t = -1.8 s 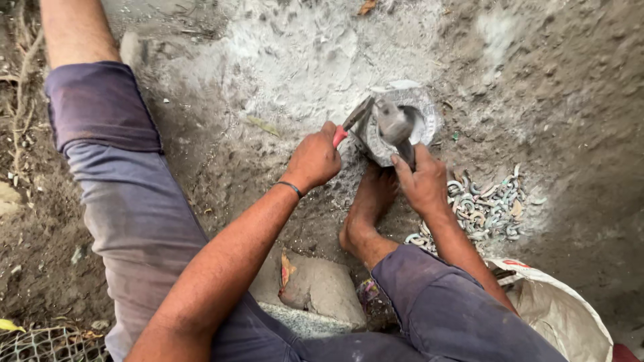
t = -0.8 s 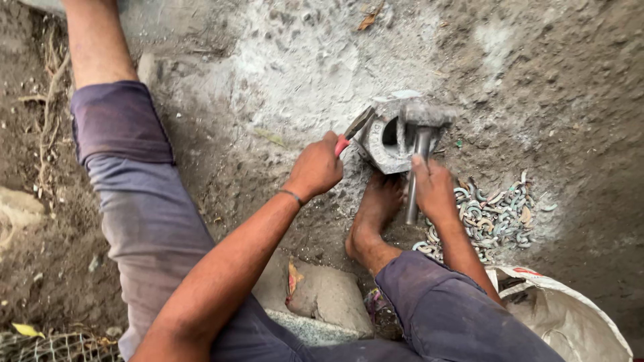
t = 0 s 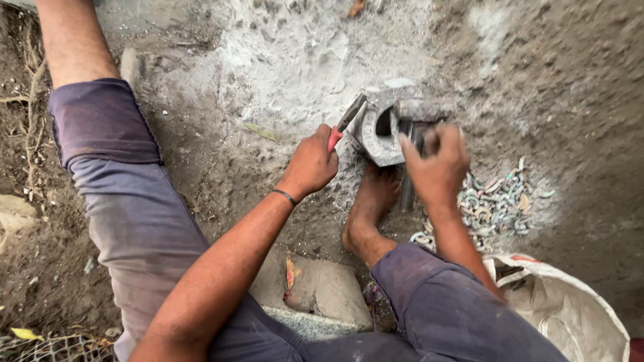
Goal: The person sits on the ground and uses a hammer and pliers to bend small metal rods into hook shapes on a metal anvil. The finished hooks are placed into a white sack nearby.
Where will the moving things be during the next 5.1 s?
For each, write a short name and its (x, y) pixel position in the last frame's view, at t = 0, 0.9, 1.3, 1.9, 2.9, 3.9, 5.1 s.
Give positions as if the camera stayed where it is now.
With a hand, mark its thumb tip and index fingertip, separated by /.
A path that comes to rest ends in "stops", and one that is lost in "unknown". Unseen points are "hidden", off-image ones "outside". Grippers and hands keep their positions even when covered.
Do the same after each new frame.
metal hammer: (416, 131) (421, 131) (390, 130) (456, 90) (460, 67) (403, 121) (438, 135)
red-handled pliers: (339, 130) (340, 124) (337, 124) (342, 137) (337, 120) (340, 117) (328, 143)
small metal rod: (366, 102) (368, 98) (363, 95) (378, 114) (365, 97) (366, 96) (361, 123)
left hand: (331, 147)/(328, 137) (327, 143)/(323, 138) (329, 139)/(325, 135) (328, 156)/(330, 145) (333, 139)/(327, 132) (334, 126)/(327, 130) (322, 158)/(317, 153)
right hand: (397, 141)/(420, 139) (404, 151)/(404, 163) (392, 153)/(389, 168) (384, 124)/(391, 115) (436, 86)/(443, 96) (384, 135)/(389, 126) (364, 137)/(370, 137)

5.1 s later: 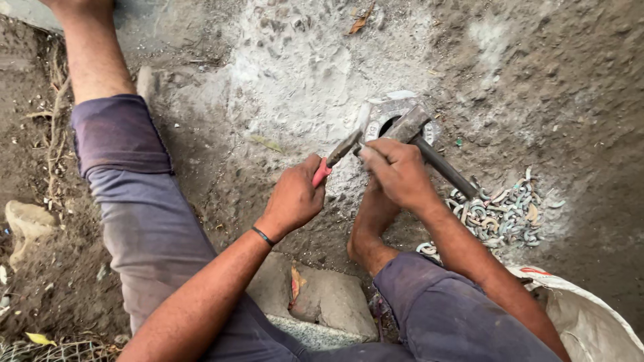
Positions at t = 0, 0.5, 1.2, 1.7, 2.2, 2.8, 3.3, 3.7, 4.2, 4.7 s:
red-handled pliers: (329, 163) (321, 172) (308, 179) (323, 162) (325, 172) (296, 162) (306, 163) (307, 165) (333, 171) (352, 179)
small metal rod: (360, 143) hidden hidden (361, 141) (364, 152) (372, 147) (401, 141) (428, 166) (402, 168) (379, 178)
left hand: (324, 177)/(319, 172) (328, 185)/(334, 163) (329, 180)/(336, 169) (329, 180)/(322, 173) (327, 197)/(320, 187) (294, 183)/(291, 173) (298, 180)/(294, 168) (298, 180)/(292, 170) (323, 192)/(324, 183) (333, 199)/(330, 163)
right hand: (364, 157)/(370, 156) (375, 150)/(387, 154) (365, 148)/(371, 144) (374, 148)/(374, 148) (360, 160)/(367, 184) (380, 155)/(384, 148) (402, 154)/(401, 139) (423, 172)/(422, 157) (403, 172)/(397, 162) (379, 183)/(388, 183)

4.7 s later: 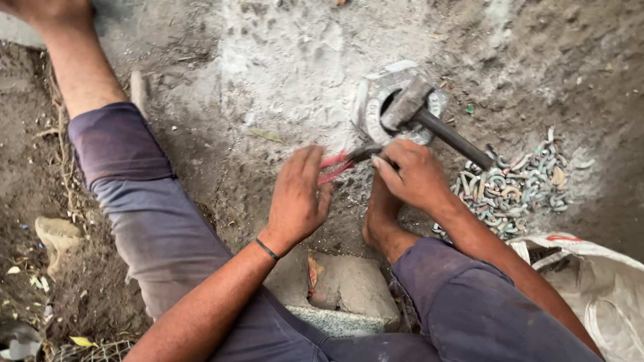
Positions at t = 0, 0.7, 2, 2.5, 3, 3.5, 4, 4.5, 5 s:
red-handled pliers: (344, 161) (355, 347) stops
small metal rod: (376, 157) hidden (357, 361) (354, 328) (345, 340) (345, 344) (350, 356) (347, 354) outside
left hand: (329, 184)/(322, 147) (350, 176)/(351, 163) (336, 354)/(336, 345) (333, 324)/(338, 306) (327, 327)/(331, 311) (331, 333)/(334, 320) (343, 345)/(350, 337) (340, 349)/(346, 340) outside/(342, 352)
right hand: (376, 162)/(386, 161) (376, 129)/(368, 116) outside (378, 344)/(372, 340) outside/(363, 358) outside/(364, 360) outside outside outside

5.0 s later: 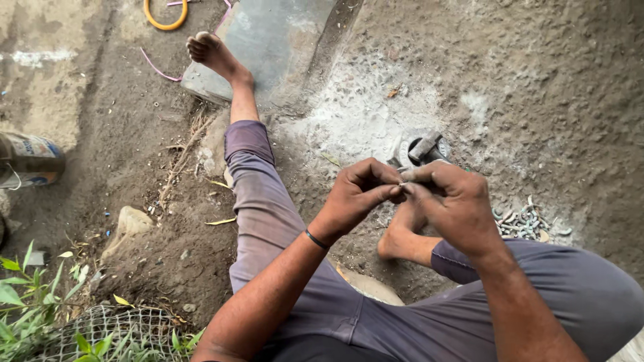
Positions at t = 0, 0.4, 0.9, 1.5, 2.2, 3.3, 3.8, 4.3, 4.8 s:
small metal rod: (401, 184) (403, 177) (401, 179) (403, 173) (402, 170) (399, 173) (393, 173) stops
right hand: (410, 187)/(406, 176) (408, 184)/(410, 182) (404, 184)/(406, 185) (413, 174)/(413, 173) (404, 178)/(411, 180) (398, 178)/(412, 183) (404, 176)/(410, 173) (403, 177)/(409, 175) (395, 182)/(410, 182)

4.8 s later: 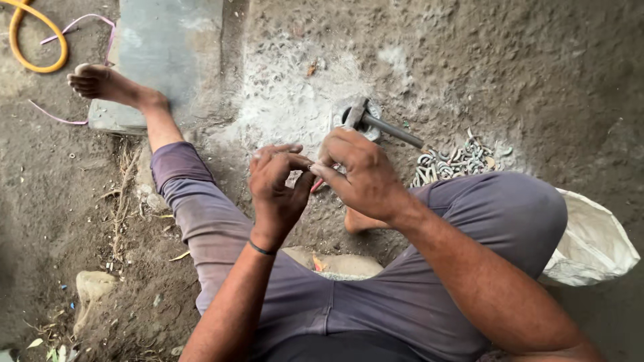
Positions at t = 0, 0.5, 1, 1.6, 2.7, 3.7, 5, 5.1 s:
small metal rod: (311, 167) (316, 159) (319, 165) (326, 119) hidden hidden hidden hidden
small metal rod: hidden hidden hidden hidden hidden (399, 167) (364, 134) (348, 128)
left hand: (315, 171)/(310, 171) (317, 169)/(312, 167) (320, 170)/(312, 166) (320, 133)/(311, 88) (362, 173)/(361, 166) (364, 180)/(363, 175) (362, 133)/(361, 134) (347, 130)/(345, 129)
right hand: (317, 174)/(331, 170) (318, 168)/(337, 168) (324, 168)/(344, 168) (331, 124)/(345, 126) (424, 156)/(421, 150) (404, 165)/(404, 160) (372, 144)/(372, 139) (354, 162)/(352, 160)

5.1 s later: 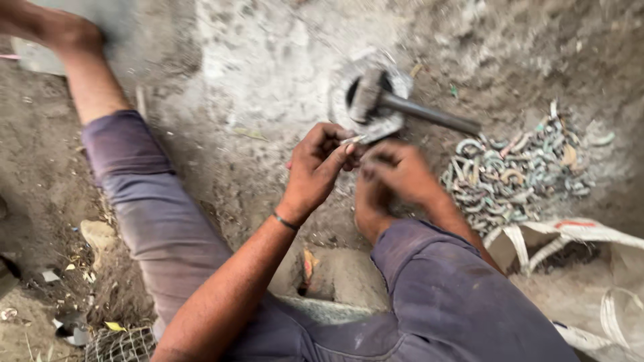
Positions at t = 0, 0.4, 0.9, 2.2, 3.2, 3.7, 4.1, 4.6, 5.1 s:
red-handled pliers: (314, 149) (340, 146) (366, 163) (289, 303) (293, 287) (289, 276) (287, 276) (284, 279) (289, 275)
small metal rod: (352, 140) (295, 155) (226, 236) outside (213, 312) (210, 296) (203, 300) (205, 301) (208, 297)
left hand: (351, 146)/(348, 141) (295, 161)/(288, 152) (230, 240)/(223, 240) outside (174, 357)/(194, 343) (174, 331)/(203, 325) (174, 339)/(195, 330) (163, 343)/(201, 329) (166, 348)/(200, 326)
right hand: (367, 169)/(363, 164) (326, 167)/(329, 169) (390, 192)/(376, 178) (290, 358)/(311, 346) (291, 340)/(311, 327) (291, 333)/(314, 314) (289, 334)/(314, 317) (289, 336)/(317, 321) (290, 330)/(319, 318)

